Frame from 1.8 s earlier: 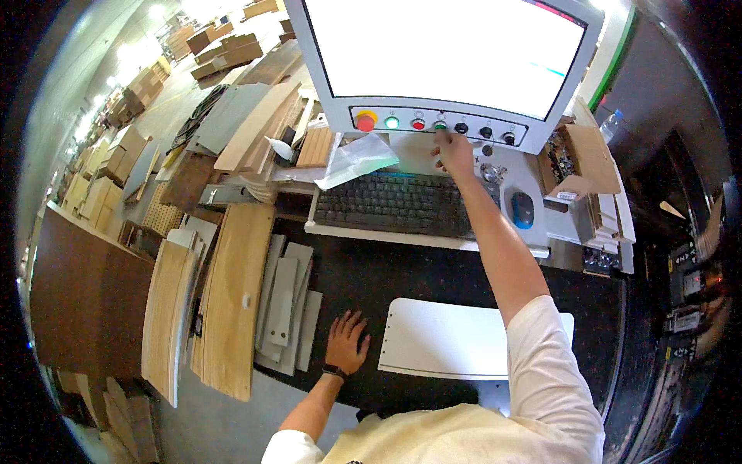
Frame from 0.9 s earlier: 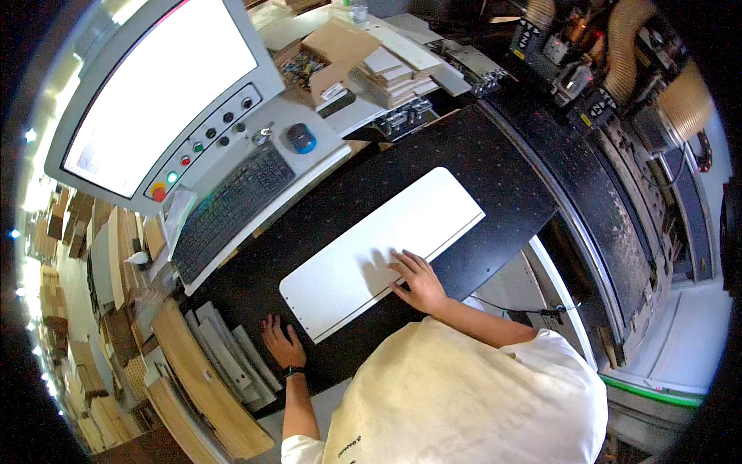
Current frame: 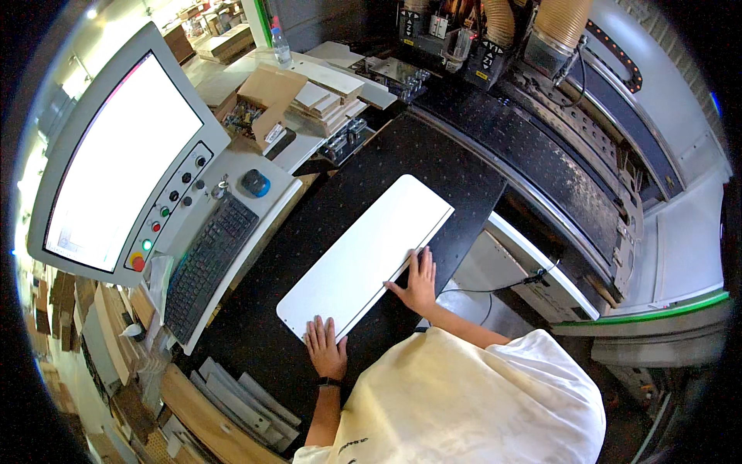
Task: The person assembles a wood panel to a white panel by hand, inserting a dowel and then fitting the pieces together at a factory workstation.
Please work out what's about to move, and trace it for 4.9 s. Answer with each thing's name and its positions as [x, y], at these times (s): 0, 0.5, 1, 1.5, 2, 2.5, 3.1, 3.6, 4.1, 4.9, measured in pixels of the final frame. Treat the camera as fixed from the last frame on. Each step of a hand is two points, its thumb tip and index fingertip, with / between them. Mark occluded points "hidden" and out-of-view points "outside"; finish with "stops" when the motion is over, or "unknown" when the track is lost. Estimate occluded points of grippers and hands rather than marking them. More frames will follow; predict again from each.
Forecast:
white panel with rounded corners: [364, 256] [383, 216] [393, 156] [400, 134] [399, 127] [398, 133] [400, 132] [401, 119] [407, 115] [396, 130]
left hand: [344, 337]/[329, 320] [363, 291]/[354, 273] [376, 221]/[369, 207] [381, 195]/[376, 184] [395, 197]/[386, 187] [373, 327]/[360, 316] [372, 328]/[360, 317] [378, 307]/[365, 296] [383, 304]/[369, 292] [373, 324]/[361, 314]
right hand: [387, 283]/[414, 251] [409, 234]/[432, 216] [417, 170]/[434, 159] [419, 148]/[433, 138] [396, 172]/[419, 153] [394, 169]/[420, 143] [393, 173]/[417, 144] [412, 150]/[416, 131] [422, 146]/[418, 134] [397, 169]/[413, 140]

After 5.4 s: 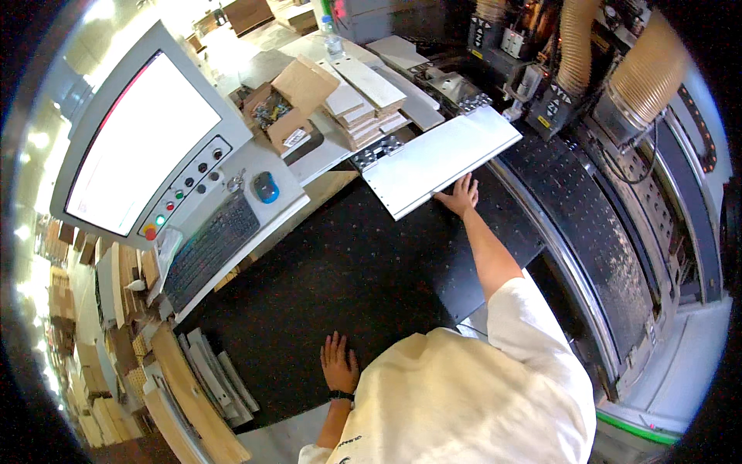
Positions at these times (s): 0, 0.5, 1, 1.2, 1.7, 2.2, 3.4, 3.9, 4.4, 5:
white panel with rounded corners: [443, 160] [476, 137] stops
right hand: [430, 196]/[463, 174] [450, 214]/[473, 194] [405, 295]/[402, 280] [403, 295]/[401, 281] [394, 300]/[391, 285] [385, 306]/[384, 291] [402, 299]/[401, 283] [392, 300]/[390, 287] stops

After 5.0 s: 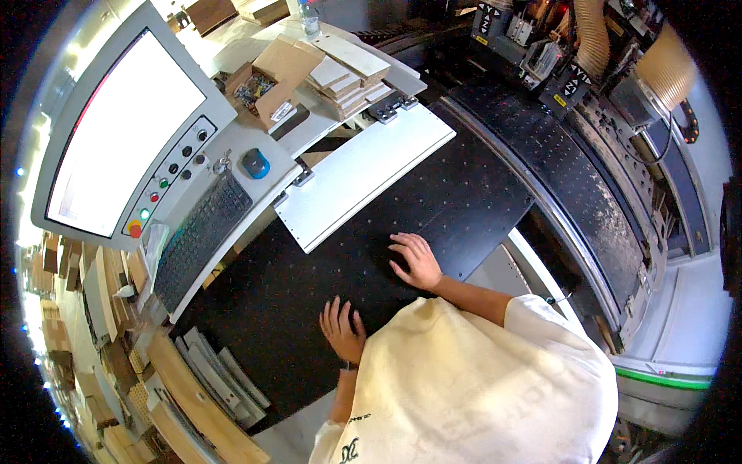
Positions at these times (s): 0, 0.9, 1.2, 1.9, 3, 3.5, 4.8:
white panel with rounded corners: [364, 173] [335, 244] [331, 281] [317, 305] [301, 328] stops
wood panel with small white fitting: [194, 397] [194, 397] [194, 397] [194, 397] [204, 410] [204, 413] [227, 420]
left hand: [355, 313]/[346, 302] [344, 280]/[321, 270] [334, 304]/[313, 292] [283, 437]/[287, 427] [248, 423]/[248, 410] [260, 422]/[256, 411] [304, 456]/[286, 441]
right hand: [394, 263]/[393, 246] [372, 243]/[363, 225] [369, 258]/[353, 239] [341, 250]/[332, 229] [346, 246]/[338, 230] [345, 253]/[333, 230] [231, 357]/[230, 349]

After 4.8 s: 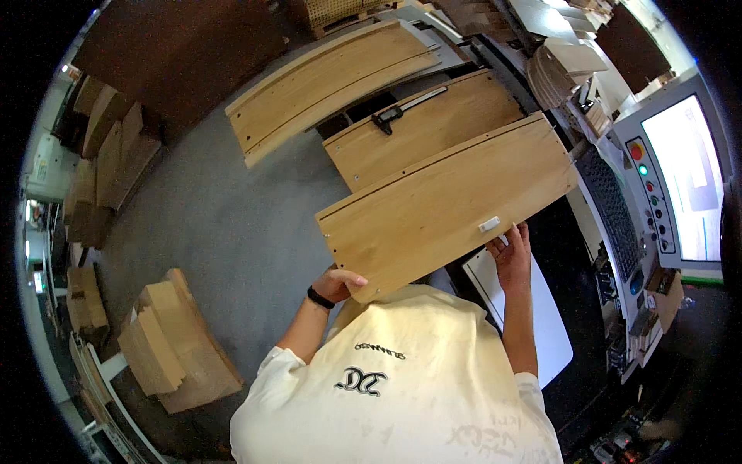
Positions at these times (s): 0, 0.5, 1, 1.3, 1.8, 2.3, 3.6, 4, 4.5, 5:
white panel with rounded corners: [539, 319] [539, 319] [539, 319] [507, 264] [516, 287] [532, 275] [536, 283] stops
wood panel with small white fitting: [446, 206] [481, 208] [531, 281] [572, 383] [575, 413] [543, 411] [545, 391] stops
left hand: [361, 284]/[373, 254] [343, 268]/[358, 238] [396, 236]/[422, 228] [483, 319]/[484, 316] [486, 329]/[511, 312] [496, 314]/[517, 301] [495, 316]/[521, 301] [497, 350]/[525, 332] [500, 356]/[522, 336] [500, 356]/[521, 338]
right hand: [514, 227]/[509, 217] [503, 242]/[499, 229] [530, 334]/[525, 314] [560, 423]/[559, 400] [597, 438]/[585, 432] [563, 417]/[554, 416] [565, 382]/[576, 377] [548, 344]/[561, 334] [542, 340]/[553, 329] [541, 340]/[552, 328]

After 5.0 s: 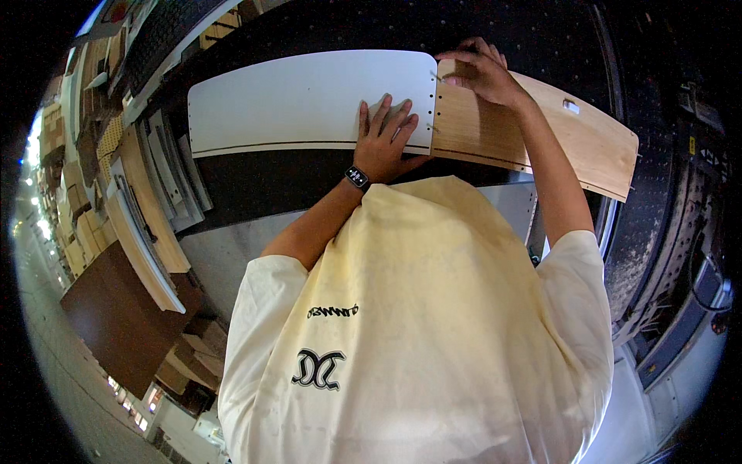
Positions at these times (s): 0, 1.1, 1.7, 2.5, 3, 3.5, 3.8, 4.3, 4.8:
wood panel with small white fitting: [540, 129] [537, 113] [533, 107] [533, 112] stops
right hand: [448, 84]/[442, 59] [469, 99]/[477, 64] stops

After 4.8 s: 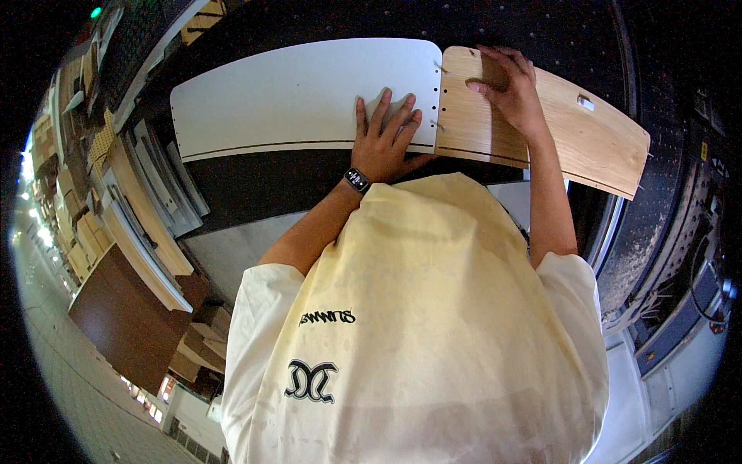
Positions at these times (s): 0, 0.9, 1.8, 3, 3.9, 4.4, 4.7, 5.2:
wood panel with small white fitting: [550, 121] [551, 123] [551, 125] [531, 146] stops
right hand: [474, 85]/[482, 49] [473, 83]/[483, 48] [473, 84]/[484, 50] [499, 52]/[504, 35] [293, 130]/[282, 113] [256, 168]/[249, 152] [229, 164]/[218, 145] [260, 140]/[248, 111]

